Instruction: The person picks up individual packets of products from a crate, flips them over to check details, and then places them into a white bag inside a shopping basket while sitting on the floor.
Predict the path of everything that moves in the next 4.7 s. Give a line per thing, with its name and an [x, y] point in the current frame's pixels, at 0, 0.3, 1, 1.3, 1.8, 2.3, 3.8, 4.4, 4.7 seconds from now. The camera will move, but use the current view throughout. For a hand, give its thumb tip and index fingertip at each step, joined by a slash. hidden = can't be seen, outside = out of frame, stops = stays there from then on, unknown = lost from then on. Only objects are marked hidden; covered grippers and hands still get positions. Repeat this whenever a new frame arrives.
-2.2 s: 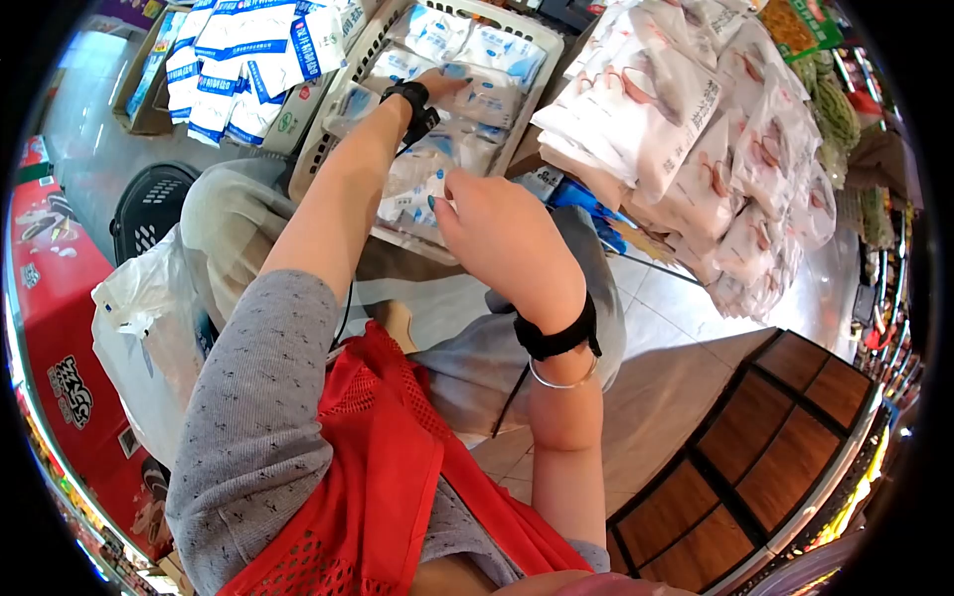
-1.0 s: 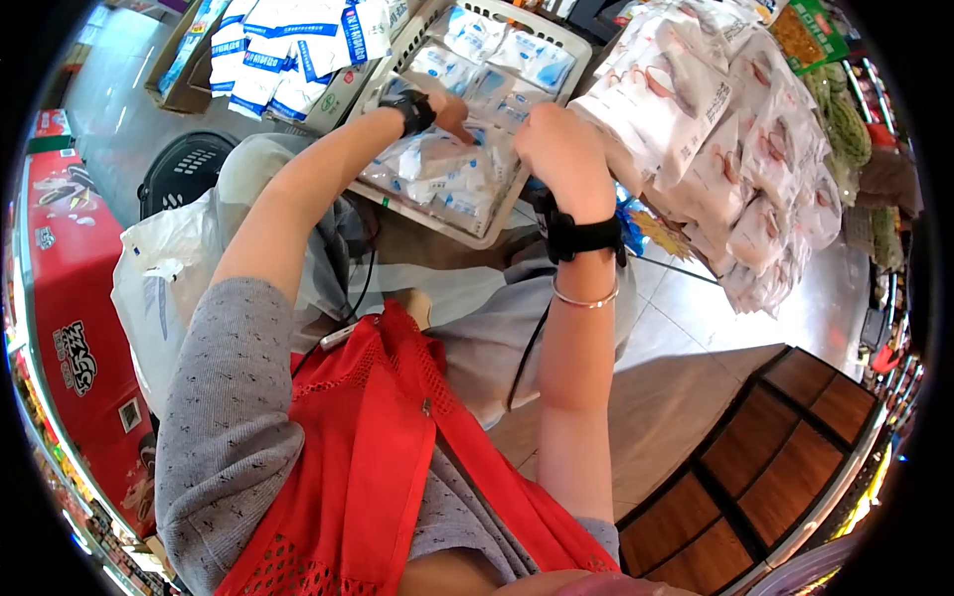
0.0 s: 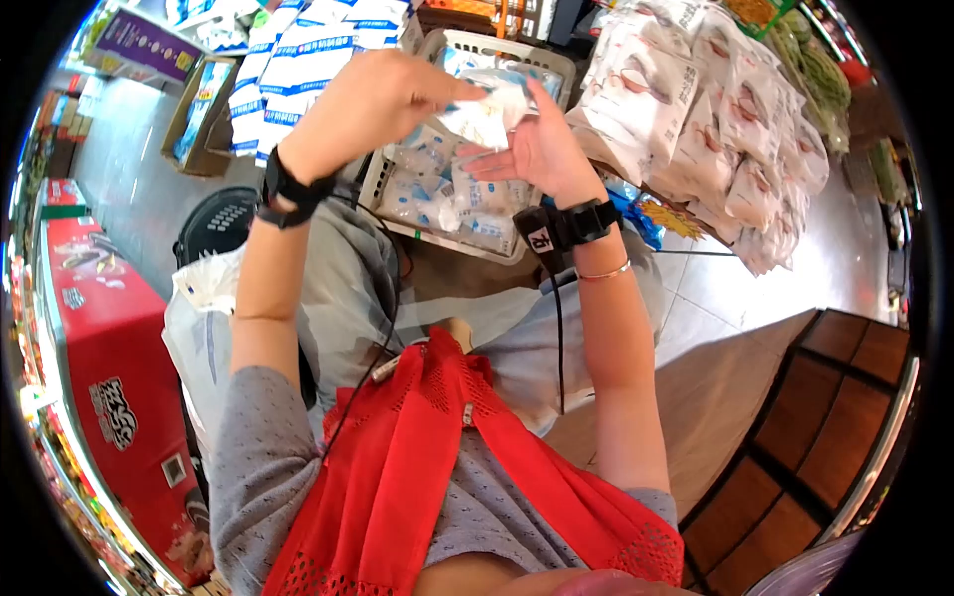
white and blue salt packet: [492, 110] [513, 87] [485, 97] [481, 99] [483, 97] [482, 100] [514, 124] [479, 94] [477, 96]
left hand: [427, 98]/[470, 91] [450, 102]/[471, 64] [455, 92]/[480, 101] [448, 88]/[464, 97] [437, 81]/[459, 94] [440, 83]/[457, 92] [482, 110]/[503, 134] [440, 81]/[459, 94] [440, 83]/[463, 99]
right hand: [518, 85]/[479, 114] [537, 77]/[527, 68] [487, 91]/[492, 88] [504, 82]/[499, 95] [514, 84]/[506, 97] [533, 83]/[519, 102] [554, 91]/[550, 117] [525, 100]/[517, 121] [523, 100]/[516, 116]

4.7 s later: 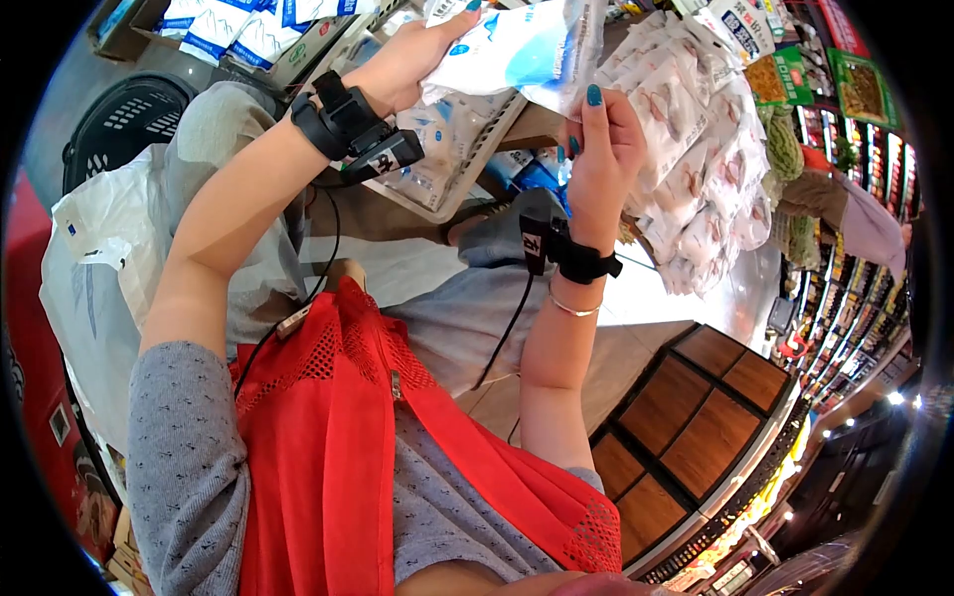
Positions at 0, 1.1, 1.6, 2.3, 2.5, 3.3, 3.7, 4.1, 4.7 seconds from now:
white and blue salt packet: [514, 52] [569, 73] [554, 70] [574, 75] [579, 78] [603, 81] [576, 96] [569, 113] [510, 75]
left hand: [475, 18]/[480, 42] [505, 38]/[514, 46] [477, 36]/[467, 51] [484, 35]/[478, 30] [495, 37]/[485, 30] [497, 97]/[475, 103] [504, 47]/[507, 50] [499, 77]/[484, 90] [504, 87]/[472, 65]
right hand: [594, 95]/[573, 104] [599, 84]/[580, 58] [580, 85]/[572, 68] [607, 97]/[587, 77] [613, 99]/[591, 75] [633, 110]/[625, 92] [591, 103]/[616, 85] [601, 118]/[610, 94] [545, 70]/[523, 60]

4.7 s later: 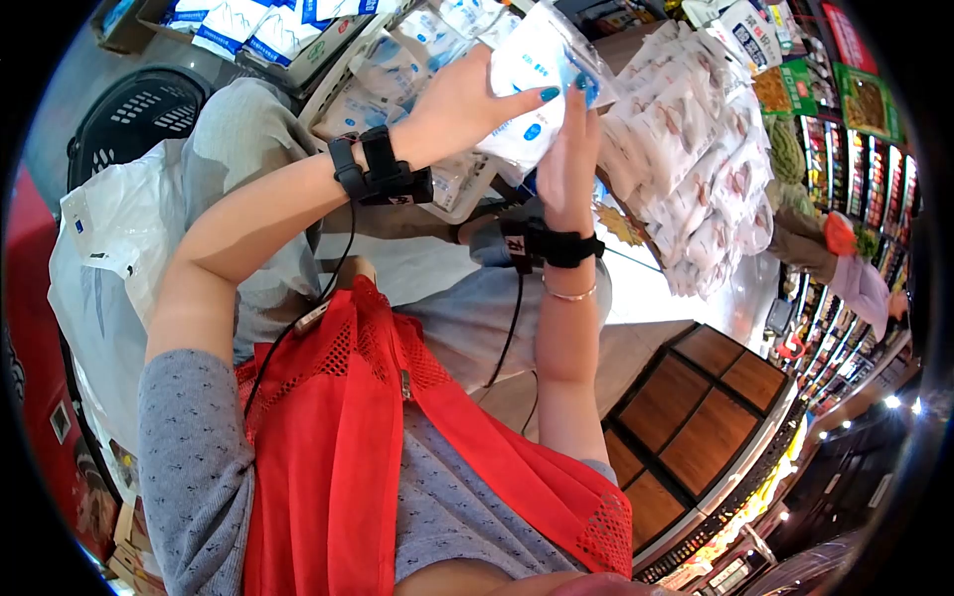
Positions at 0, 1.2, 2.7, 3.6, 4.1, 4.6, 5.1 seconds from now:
white and blue salt packet: [540, 86] [523, 82] [524, 123] [537, 143] [550, 133] [547, 97] [532, 88]
left hand: [534, 99]/[502, 74] [530, 69]/[494, 44] [538, 63]/[521, 77] [539, 118]/[535, 112] [541, 125]/[536, 108] [521, 55]/[529, 65] [516, 24]/[535, 33]
right hand: [575, 85]/[551, 73] [545, 86]/[540, 64] [574, 82]/[536, 97] [555, 101]/[548, 82] [585, 93]/[568, 80] [562, 95]/[532, 108] [540, 90]/[510, 103]

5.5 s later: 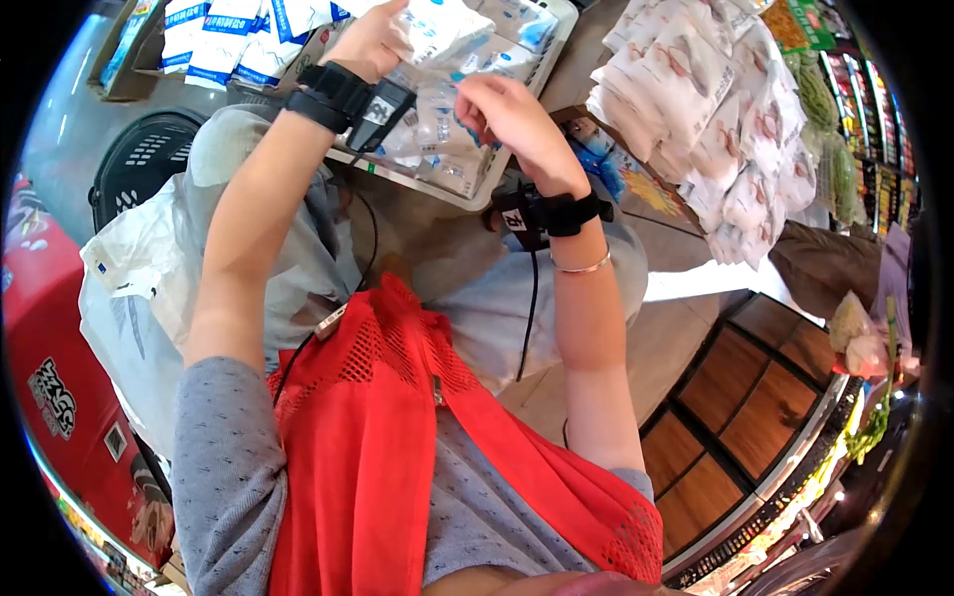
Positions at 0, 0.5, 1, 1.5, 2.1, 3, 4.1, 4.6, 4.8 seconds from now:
white and blue salt packet: [432, 30] [465, 62] [515, 3] [519, 14] stops
white and blue salt packet: hidden [388, 64] [388, 64] [388, 64] [388, 64] [461, 8] [482, 63] [476, 36] [477, 40]
left hand: outside/[421, 2] [448, 44]/[472, 64] outside/[505, 8] [522, 28]/[518, 32] [429, 39]/[426, 35] outside [501, 27]/[502, 29] outside outside
right hand: [463, 82]/[465, 115] [452, 85]/[463, 121] [501, 43]/[516, 80] [507, 44]/[512, 81] [512, 55]/[515, 87] [506, 50]/[476, 85] [527, 46]/[511, 53] [560, 45]/[539, 42] [537, 53]/[553, 43]

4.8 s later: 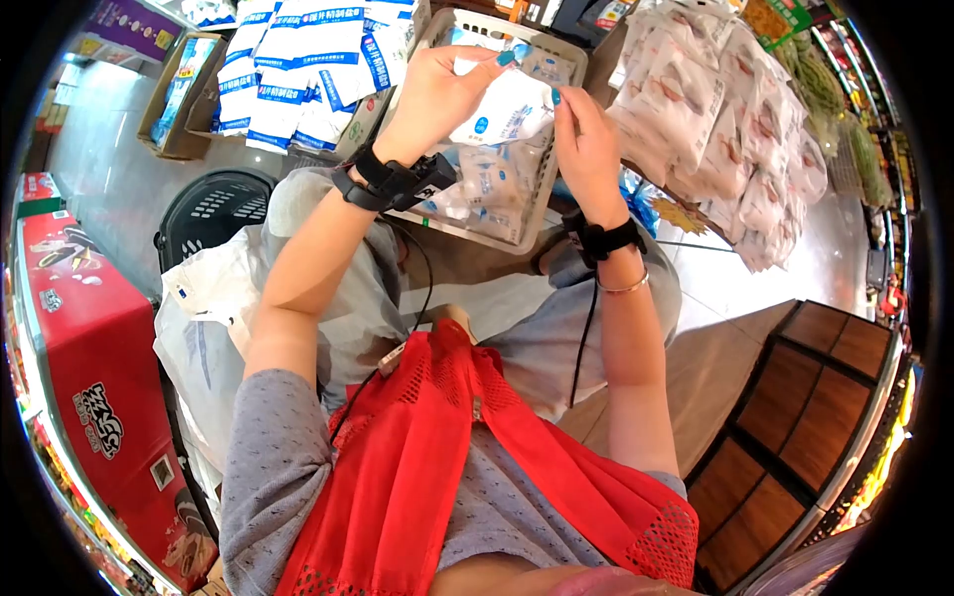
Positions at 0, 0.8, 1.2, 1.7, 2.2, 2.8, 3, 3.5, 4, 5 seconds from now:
white and blue salt packet: [499, 104] [485, 127] [542, 166] [577, 152] [504, 111] [511, 112] [493, 88] [511, 130] [485, 53] [481, 49]
left hand: [500, 66]/[504, 65] [497, 86]/[500, 86] [529, 105]/[551, 117] [557, 167]/[574, 153] [512, 98]/[518, 95] [508, 85]/[522, 94] [497, 75]/[500, 62] [513, 109]/[520, 111] [483, 50]/[461, 50] [473, 55]/[469, 38]
right hand: [548, 107]/[559, 97] [542, 141]/[548, 137] [582, 129]/[572, 120] [659, 109]/[634, 93] [545, 123]/[540, 136] [544, 128]/[532, 138] [524, 140]/[507, 138] [537, 128]/[520, 141] [523, 149]/[533, 134] [476, 165]/[482, 157]

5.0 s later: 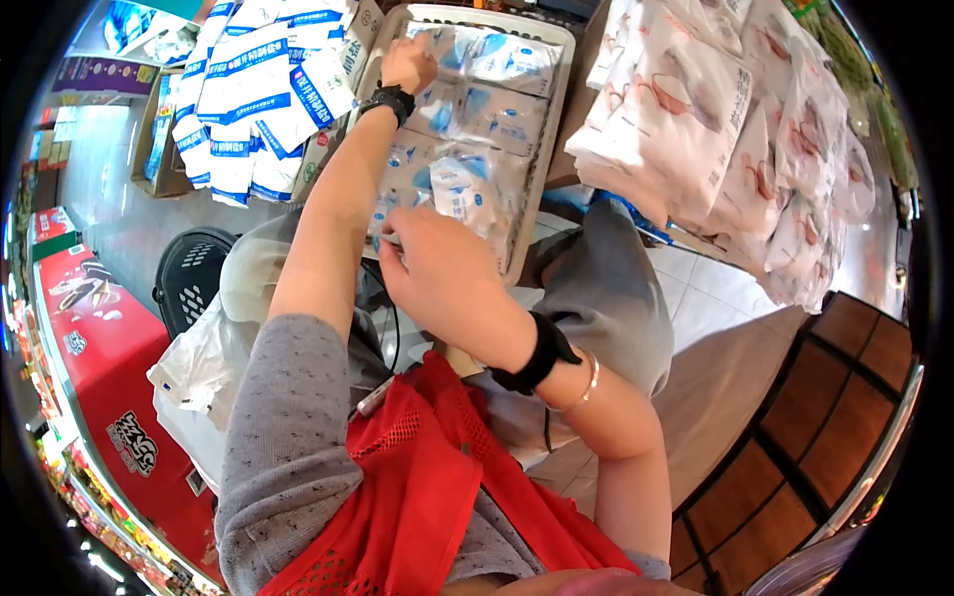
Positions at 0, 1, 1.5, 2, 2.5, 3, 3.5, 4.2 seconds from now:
white and blue salt packet: hidden [453, 183] [378, 123] [399, 126] [452, 188] [470, 245] [415, 105] [413, 100]
left hand: [431, 57]/[425, 38] [461, 188]/[450, 169] [344, 116]/[355, 103] [322, 109]/[347, 130] [449, 219]/[472, 176] [475, 202]/[488, 195] [398, 99]/[417, 110] [411, 132]/[404, 111]
right hand: [390, 251]/[401, 234] [424, 324]/[426, 319] [419, 195]/[441, 229] [426, 147]/[430, 139] [446, 222]/[465, 199] [511, 217]/[514, 198] [541, 195]/[543, 194] [523, 222]/[541, 233]

